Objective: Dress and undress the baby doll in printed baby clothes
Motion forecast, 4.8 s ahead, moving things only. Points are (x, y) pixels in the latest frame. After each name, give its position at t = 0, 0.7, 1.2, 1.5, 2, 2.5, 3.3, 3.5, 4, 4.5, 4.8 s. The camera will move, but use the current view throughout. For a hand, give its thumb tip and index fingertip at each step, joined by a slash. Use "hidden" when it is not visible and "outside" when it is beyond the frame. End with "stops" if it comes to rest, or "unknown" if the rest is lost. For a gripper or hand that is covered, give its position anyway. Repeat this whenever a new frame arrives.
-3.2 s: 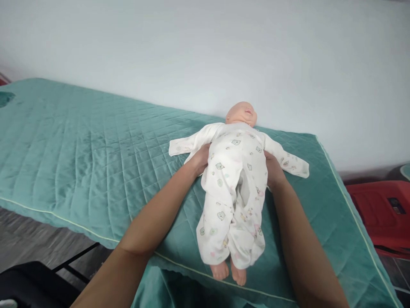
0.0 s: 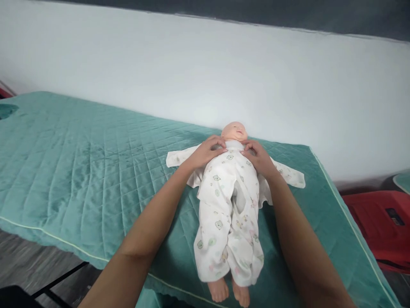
printed white baby pants: (229, 210) (230, 202) (229, 199) (230, 201) (232, 203) (234, 207) (234, 218) (233, 217) (232, 204) (232, 208) (233, 222)
left hand: (227, 150)/(226, 150) (223, 141)/(222, 142) (219, 146)/(227, 144) (205, 174)/(211, 167) (253, 281)/(258, 266) (238, 279)/(244, 276) (229, 307)/(236, 306) outside/(226, 302) (204, 269)/(209, 260) (203, 279)/(207, 275) (187, 300)/(191, 295)
right hand: (242, 152)/(246, 153) (244, 144)/(249, 152) (251, 157)/(246, 151) (268, 215)/(267, 198) (258, 264)/(251, 248) (270, 284)/(262, 268) outside outside/(256, 303) (232, 277)/(221, 262) (222, 268)/(218, 263) (226, 304)/(215, 295)

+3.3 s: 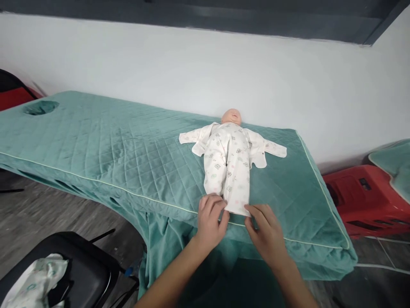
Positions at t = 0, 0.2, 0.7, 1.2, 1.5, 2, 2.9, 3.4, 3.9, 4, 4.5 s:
left hand: (224, 209)/(228, 207) (216, 210)/(222, 205) (208, 197)/(212, 192) (208, 196)/(211, 195) (199, 201)/(202, 199) (196, 181)/(198, 180) (216, 131)/(215, 132) (214, 122)/(214, 125) stops
right hand: (248, 214)/(243, 207) (243, 216)/(240, 206) (226, 199)/(219, 191) (220, 194)/(217, 193) (222, 203)/(215, 201) (237, 185)/(230, 182) (240, 133)/(242, 137) (242, 129)/(244, 135) stops

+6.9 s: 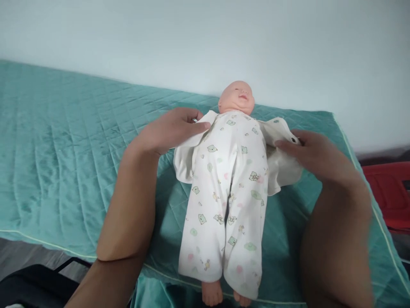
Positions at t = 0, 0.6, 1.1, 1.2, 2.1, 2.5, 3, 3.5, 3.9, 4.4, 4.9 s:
printed white baby shirt: (276, 149) (254, 150) (253, 144) (254, 144) (245, 145) (234, 151) (234, 154) (238, 151) (235, 150) stops
left hand: (209, 124)/(198, 132) (228, 132)/(218, 141) (224, 160)/(213, 170) (222, 160)/(212, 169) (237, 161)/(236, 165) (228, 115)/(231, 112) (233, 117)/(234, 120) (241, 114)/(242, 116) (238, 117)/(237, 115) (238, 121)/(238, 117) (244, 120)/(242, 111)

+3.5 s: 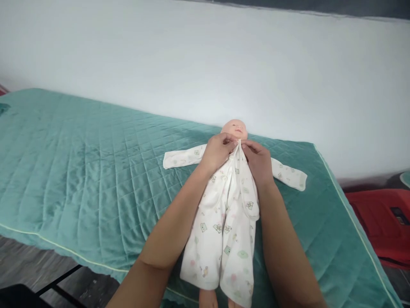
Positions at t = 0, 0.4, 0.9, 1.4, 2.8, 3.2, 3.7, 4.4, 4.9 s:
left hand: (237, 143)/(237, 145) (235, 145)/(234, 144) (235, 148)/(235, 145) (239, 147)/(237, 141) (233, 145)/(241, 146) (236, 150)/(242, 148) (236, 147)/(236, 150) (229, 165)/(233, 162) (236, 163)/(234, 165)
right hand: (243, 146)/(239, 144) (238, 149)/(237, 145) (239, 148)/(238, 146) (235, 152)/(237, 148) (238, 149)/(242, 149) (240, 149)/(242, 148) (245, 146)/(245, 147) (235, 171)/(238, 172) (234, 171)/(239, 173)

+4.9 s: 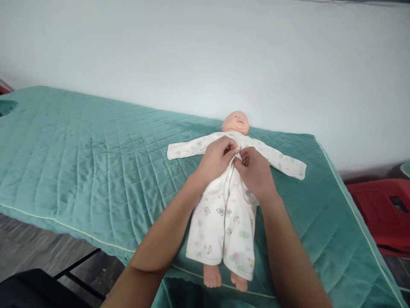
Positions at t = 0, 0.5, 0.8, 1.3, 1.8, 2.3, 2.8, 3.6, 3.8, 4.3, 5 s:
left hand: (237, 150)/(235, 152) (237, 149)/(233, 151) (236, 149)/(233, 151) (237, 150)/(232, 152) (236, 150)/(233, 151) (238, 150)/(232, 152) (240, 153)/(234, 148) (228, 171)/(230, 168) (227, 174)/(228, 173) (231, 173)/(228, 174) (240, 170)/(236, 170)
right hand: (236, 158)/(241, 160) (235, 164)/(240, 161) (242, 168)/(241, 161) (235, 160)/(238, 160) (245, 153)/(243, 151) (233, 157)/(234, 152) (230, 163)/(233, 153) (238, 179)/(242, 181) (241, 178)/(244, 186) (240, 174)/(251, 188) (238, 167)/(242, 179)

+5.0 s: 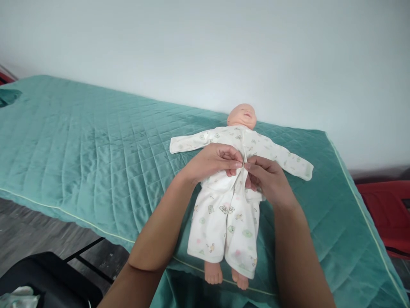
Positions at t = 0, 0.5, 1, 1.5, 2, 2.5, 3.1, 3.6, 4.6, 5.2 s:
left hand: (246, 167)/(242, 166) (243, 164)/(240, 164) (245, 167)/(238, 166) (236, 167)/(236, 165) (239, 166)/(238, 162) (238, 164)/(237, 162) (240, 163)/(237, 164) (240, 165)/(239, 165) (228, 144)/(227, 145) (203, 144)/(200, 134)
right hand: (244, 164)/(247, 176) (243, 163)/(242, 178) (246, 158)/(244, 168) (245, 158)/(244, 169) (245, 159)/(244, 167) (240, 164)/(240, 168) (236, 168)/(242, 168) (237, 167)/(242, 168) (260, 155)/(261, 158) (261, 152)/(260, 142)

